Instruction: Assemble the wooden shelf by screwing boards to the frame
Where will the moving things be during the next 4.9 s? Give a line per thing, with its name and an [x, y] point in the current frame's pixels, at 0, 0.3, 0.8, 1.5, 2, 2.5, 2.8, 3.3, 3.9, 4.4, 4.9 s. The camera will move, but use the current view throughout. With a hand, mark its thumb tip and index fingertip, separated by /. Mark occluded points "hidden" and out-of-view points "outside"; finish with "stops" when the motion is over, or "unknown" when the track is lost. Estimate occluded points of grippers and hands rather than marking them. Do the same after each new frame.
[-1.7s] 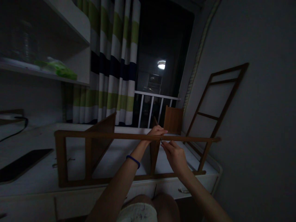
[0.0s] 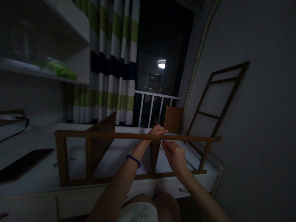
small metal hex key: [162, 141] [162, 141] [161, 141] hidden hidden [166, 134] [168, 137] [162, 145] hidden hidden [169, 133]
right hand: [163, 144]/[161, 143] [161, 143]/[160, 145] [158, 143]/[162, 146] [160, 138]/[156, 141] [157, 139]/[160, 144] [163, 137]/[171, 137] [164, 140]/[173, 136] [163, 144]/[163, 146] [158, 147]/[155, 138] [167, 141]/[162, 134] [166, 141]/[169, 142]

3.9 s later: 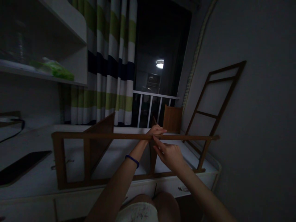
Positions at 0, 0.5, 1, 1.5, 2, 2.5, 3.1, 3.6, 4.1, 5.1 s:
wooden shelf frame with attached boards: [154, 156] [154, 156] [155, 155] [154, 156] [154, 157] [154, 157] [152, 159] [150, 162] [151, 164] [150, 161]
small metal hex key: hidden hidden [167, 133] [162, 140] hidden hidden hidden hidden hidden hidden
small dark screw: hidden hidden hidden hidden hidden hidden hidden hidden [43, 175] [55, 192]
left hand: [168, 130]/[159, 135] [168, 130]/[161, 135] [167, 131]/[159, 136] [167, 130]/[159, 136] [166, 130]/[160, 136] [166, 129]/[160, 136] [153, 148]/[156, 140] [77, 190]/[88, 188] [33, 188]/[40, 179] [42, 174]/[42, 178]
right hand: [156, 147]/[154, 138] [165, 141]/[160, 133] [165, 140]/[168, 141] [161, 141]/[164, 145] [160, 139]/[160, 149] [160, 138]/[158, 145] [158, 142]/[158, 146] [158, 142]/[159, 153] [157, 143]/[159, 151] [156, 140]/[158, 152]

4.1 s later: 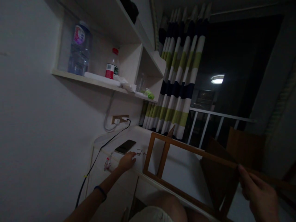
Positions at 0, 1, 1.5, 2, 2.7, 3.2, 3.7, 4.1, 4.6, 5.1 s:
wooden shelf frame with attached boards: [230, 192] [231, 186] [229, 188] [218, 180] [215, 178] [215, 178] [215, 178] [212, 176] [216, 181] [219, 184]
small dark screw: [138, 154] [148, 169] [156, 181] [176, 207] outside outside outside outside outside outside
left hand: [134, 159]/[136, 155] [138, 153]/[137, 155] [155, 183]/[151, 183] [174, 209]/[175, 215] outside outside [209, 205]/[207, 193] [214, 194]/[204, 188] [218, 201]/[207, 196] [219, 205]/[209, 200]
right hand: [239, 169]/[240, 181] [239, 165]/[241, 181] [225, 194]/[226, 194] [212, 183]/[213, 186] outside/[213, 221] outside outside outside outside outside

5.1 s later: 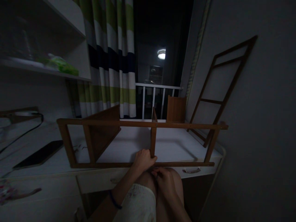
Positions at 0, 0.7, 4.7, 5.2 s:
left hand: [154, 157]/[149, 157] [154, 158]/[152, 160] [154, 170]/[155, 170] [154, 170]/[155, 170]
right hand: [156, 174]/[151, 173] [156, 174]/[150, 173] [157, 181]/[151, 179] [156, 180]/[151, 178]

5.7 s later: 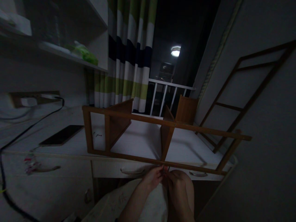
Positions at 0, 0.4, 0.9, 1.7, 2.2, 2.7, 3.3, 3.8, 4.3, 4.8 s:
right hand: [166, 176]/[161, 176] [167, 176]/[163, 175] [166, 176]/[164, 175] [167, 175]/[165, 174] [166, 176]/[165, 174] [165, 178]/[161, 173] [167, 183]/[161, 175] [166, 180]/[159, 172] [162, 172]/[159, 171] [165, 171]/[166, 172]

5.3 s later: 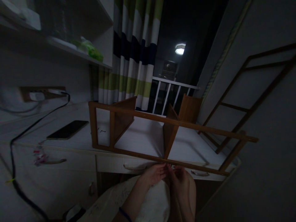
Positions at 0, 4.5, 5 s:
right hand: [171, 169]/[173, 169] [168, 167]/[167, 167] [171, 168]/[172, 161]

